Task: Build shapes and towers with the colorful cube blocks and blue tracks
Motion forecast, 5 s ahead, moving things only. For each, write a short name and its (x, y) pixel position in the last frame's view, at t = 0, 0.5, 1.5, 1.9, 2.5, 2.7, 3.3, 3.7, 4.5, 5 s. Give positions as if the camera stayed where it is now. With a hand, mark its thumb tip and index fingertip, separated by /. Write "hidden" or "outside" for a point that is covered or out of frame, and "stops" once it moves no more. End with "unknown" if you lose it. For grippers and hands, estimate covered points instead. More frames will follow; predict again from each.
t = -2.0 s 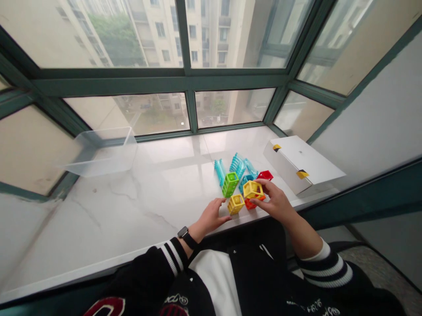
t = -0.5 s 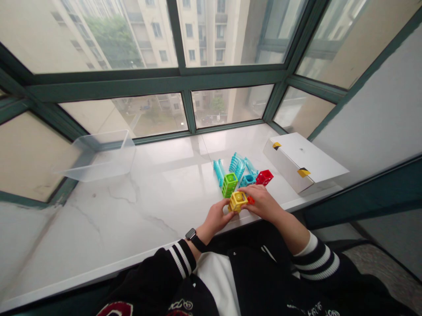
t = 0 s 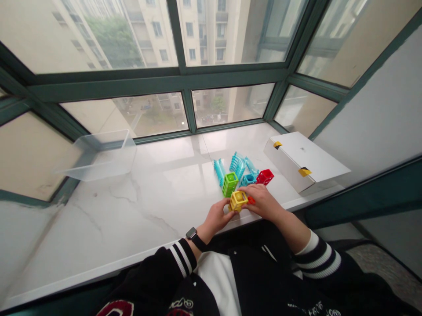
left hand: (237, 212)/(235, 203) (237, 212)/(235, 203) (236, 212)/(235, 202) (231, 214)/(228, 200) (178, 218)/(178, 213) (179, 217)/(180, 213) (179, 218)/(181, 214) (179, 218)/(181, 214) (179, 218)/(180, 225) (172, 217)/(170, 228)
right hand: (242, 204)/(238, 190) (241, 204)/(237, 190) (242, 205)/(236, 192) (242, 206)/(236, 191) (242, 205)/(236, 190) (242, 204)/(236, 189) (292, 177)/(295, 173) (269, 195)/(273, 188) (269, 195)/(271, 191) (270, 195)/(271, 191)

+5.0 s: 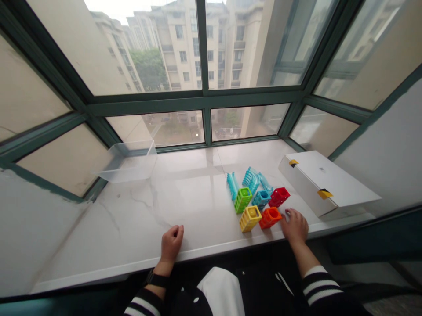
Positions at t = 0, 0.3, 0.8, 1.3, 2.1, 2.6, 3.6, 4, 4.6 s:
yellow cube block: (253, 214) (253, 214) (252, 212) (255, 213) (218, 221) (221, 223) (219, 224) (218, 224) (219, 214)
yellow cube block: (249, 220) (249, 220) (249, 219) (251, 219) (207, 223) (212, 223) (209, 223) (208, 224) (198, 234)
yellow cube block: (247, 225) (247, 225) (246, 224) (247, 222) (197, 225) (194, 221) (206, 200) stops
yellow cube block: (244, 228) (244, 228) (245, 229) (243, 226) (190, 227) (188, 223) (184, 220) stops
left hand: (184, 226)/(181, 237) (182, 226)/(182, 239) (180, 224)/(181, 240) (181, 224)/(182, 238) (195, 231)/(198, 220) (192, 225)/(195, 216) (194, 219)/(193, 206) (207, 232)/(209, 217) (194, 240)/(198, 226)
right hand: (286, 216)/(287, 211) (308, 206)/(312, 202) (254, 220)/(246, 206) (257, 219)/(245, 209) (221, 227)/(217, 216) (217, 229)/(214, 220) (215, 227)/(210, 215) (214, 228)/(208, 216) (216, 214)/(212, 202)

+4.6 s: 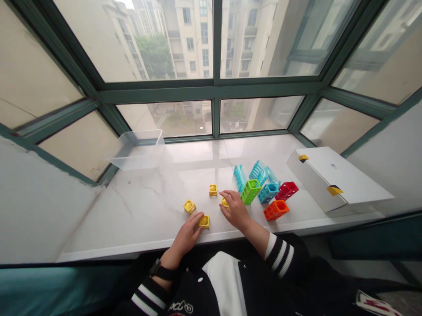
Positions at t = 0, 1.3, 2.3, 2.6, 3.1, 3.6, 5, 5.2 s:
orange cube block: (282, 206) (232, 214) stops
orange cube block: (274, 211) (201, 205) (212, 202) stops
orange cube block: (268, 214) (195, 209) hidden hidden (191, 186) stops
green cube block: (255, 185) (255, 185) (255, 185) (255, 185) (252, 186) (264, 183) (242, 208) (241, 207)
green cube block: (251, 191) (251, 191) (251, 191) (251, 191) (249, 192) (254, 185) (233, 204) (231, 204)
green cube block: (247, 197) (247, 197) (247, 197) (247, 197) (246, 197) (242, 188) (202, 191) (201, 192)
green cube block: (245, 201) (245, 201) (245, 201) (245, 201) (244, 201) (230, 193) hidden hidden
left hand: (201, 226)/(205, 214) (201, 210)/(201, 199) (201, 188)/(196, 188) (196, 183)/(192, 184) (196, 182)/(195, 175) (237, 201)/(236, 184) (197, 194)/(202, 188) (199, 195)/(202, 189)
right hand: (223, 204)/(219, 192) (232, 219)/(227, 206) (233, 223)/(229, 214) (234, 219)/(232, 209) (251, 192)/(249, 180) (258, 191)/(259, 177) (237, 211)/(235, 201) (236, 212)/(234, 201)

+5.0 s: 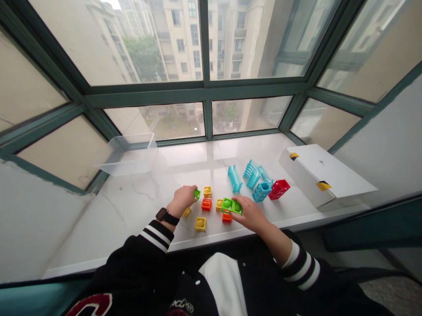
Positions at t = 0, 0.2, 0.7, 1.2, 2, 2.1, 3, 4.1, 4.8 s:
green cube block: (237, 208) (235, 208) (234, 202) (233, 204) (220, 189) (218, 188) (213, 196) stops
green cube block: (228, 205) (226, 205) (226, 198) (224, 201) (181, 195) (185, 194) (167, 210) (170, 207) (170, 207)
blue cube block: (265, 188) (265, 188) (265, 188) (265, 188) (265, 188) (265, 188) (264, 187) (224, 198) (228, 200)
blue cube block: (260, 193) (260, 193) (260, 193) (260, 193) (260, 193) (260, 193) (259, 192) (195, 197) (188, 202)
blue cube block: (256, 197) (256, 197) (256, 197) (256, 197) (256, 197) (256, 197) (256, 197) (188, 200) (190, 198)
left hand: (192, 197)/(197, 191) (193, 198)/(197, 192) (194, 199)/(195, 199) (201, 207)/(200, 202) (185, 198)/(181, 191) (190, 197)/(186, 189) (170, 213)/(167, 206) (191, 203)/(190, 192) (185, 194)/(185, 194)
right hand: (231, 212)/(230, 202) (230, 213)/(229, 202) (229, 204)/(229, 196) (227, 207)/(227, 199) (217, 194)/(216, 184) (216, 194)/(215, 185) (262, 190)/(262, 176) (223, 206)/(226, 196) (227, 206)/(229, 197)

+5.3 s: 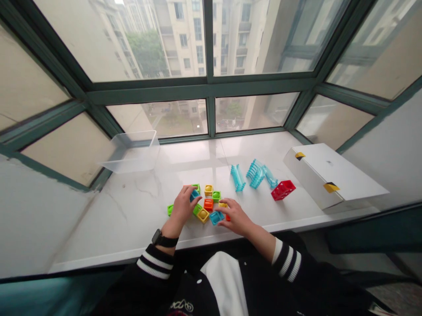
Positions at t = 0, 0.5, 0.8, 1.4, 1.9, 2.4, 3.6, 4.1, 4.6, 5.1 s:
orange cube block: (228, 217) (228, 217) (228, 217) (228, 217) (228, 217) (228, 217) (228, 217) (228, 217) (228, 217) (220, 225)
blue cube block: (194, 196) (188, 206) (198, 196) (193, 221) (192, 220) (191, 218) stops
red cube block: (288, 186) (288, 186) (288, 186) (286, 188) (231, 194) (237, 186) (218, 198) (229, 197) (230, 199) (223, 201)
red cube block: (282, 190) (282, 190) (281, 191) (279, 192) (222, 201) (227, 192) (200, 195) stops
red cube block: (276, 195) (276, 195) (276, 195) (274, 197) (212, 210) (195, 195) (180, 197) (180, 196) (183, 194) hidden
left hand: (200, 196)/(199, 189) (194, 207)/(191, 202) (203, 196)/(200, 192) (197, 224)/(196, 215) (214, 217)/(210, 203) (200, 197)/(196, 189) (183, 201)/(176, 196) (185, 197)/(180, 193) (186, 194)/(180, 189) (192, 192)/(190, 184)
right hand: (219, 225)/(214, 210) (225, 217)/(219, 206) (267, 195)/(264, 187) (280, 193)/(286, 181) (228, 203)/(231, 186) (229, 194)/(236, 179) (218, 203)/(217, 191) (231, 201)/(228, 188) (228, 201)/(229, 191) (222, 211)/(224, 195)

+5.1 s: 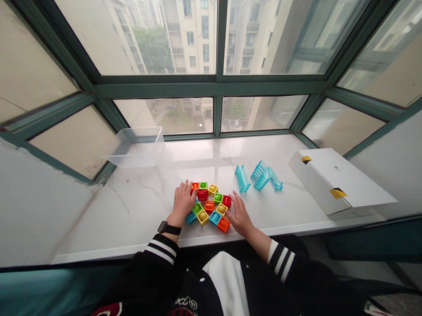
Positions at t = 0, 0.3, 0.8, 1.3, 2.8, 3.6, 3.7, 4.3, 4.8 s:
yellow cube block: (222, 209) (220, 208) (217, 207) (216, 207) (170, 210) stops
yellow cube block: (202, 217) (202, 216) (199, 219) (197, 220) hidden (146, 228) stops
yellow cube block: (213, 190) (213, 187) (212, 188) (210, 189) (165, 193) stops
orange cube block: (224, 225) (222, 223) (220, 223) (219, 223) (174, 224) stops
orange cube block: (210, 206) (208, 205) (205, 207) (204, 208) hidden (154, 212) stops
orange cube block: (195, 186) (195, 187) (196, 189) (195, 190) (146, 197) stops
green cube block: (218, 197) (216, 197) (212, 197) (210, 198) (163, 200) stops
green cube block: hidden hidden (175, 201) (176, 201) (126, 211) stops
green cube block: (203, 186) (203, 184) (202, 185) (201, 186) (154, 191) stops
green cube block: (197, 208) (196, 210) (194, 212) (194, 212) (141, 220) stops
blue cube block: (216, 218) (214, 216) (212, 217) (211, 218) hidden (161, 220) stops
blue cube block: (191, 218) (190, 218) (188, 220) (187, 219) (131, 229) stops
red cube block: (227, 201) (225, 199) (221, 198) (220, 197) (173, 201) stops
red cube block: (202, 195) (205, 194) (203, 197) (202, 199) (151, 202) stops
straight blue track: (241, 179) (241, 179) (241, 179) (241, 179) (241, 179) (239, 174) (239, 175) (224, 203) (218, 207)
straight blue track: (245, 177) (245, 177) (245, 177) (245, 177) (245, 177) (243, 171) (243, 171) (227, 196) (230, 198)
left hand: (195, 190)/(193, 183) (198, 193)/(197, 186) (199, 194)/(197, 186) (199, 193)/(195, 187) (175, 217)/(169, 201) (201, 224)/(203, 211) (203, 223)/(205, 211) (218, 216)/(219, 205) (217, 216)/(216, 206)
right hand: (225, 211)/(228, 195) (218, 217)/(220, 199) (218, 216)/(217, 199) (216, 217)/(214, 199) (234, 213)/(230, 204) (236, 181)/(240, 166) (236, 182)/(240, 168) (226, 210)/(224, 191) (229, 207)/(229, 191)

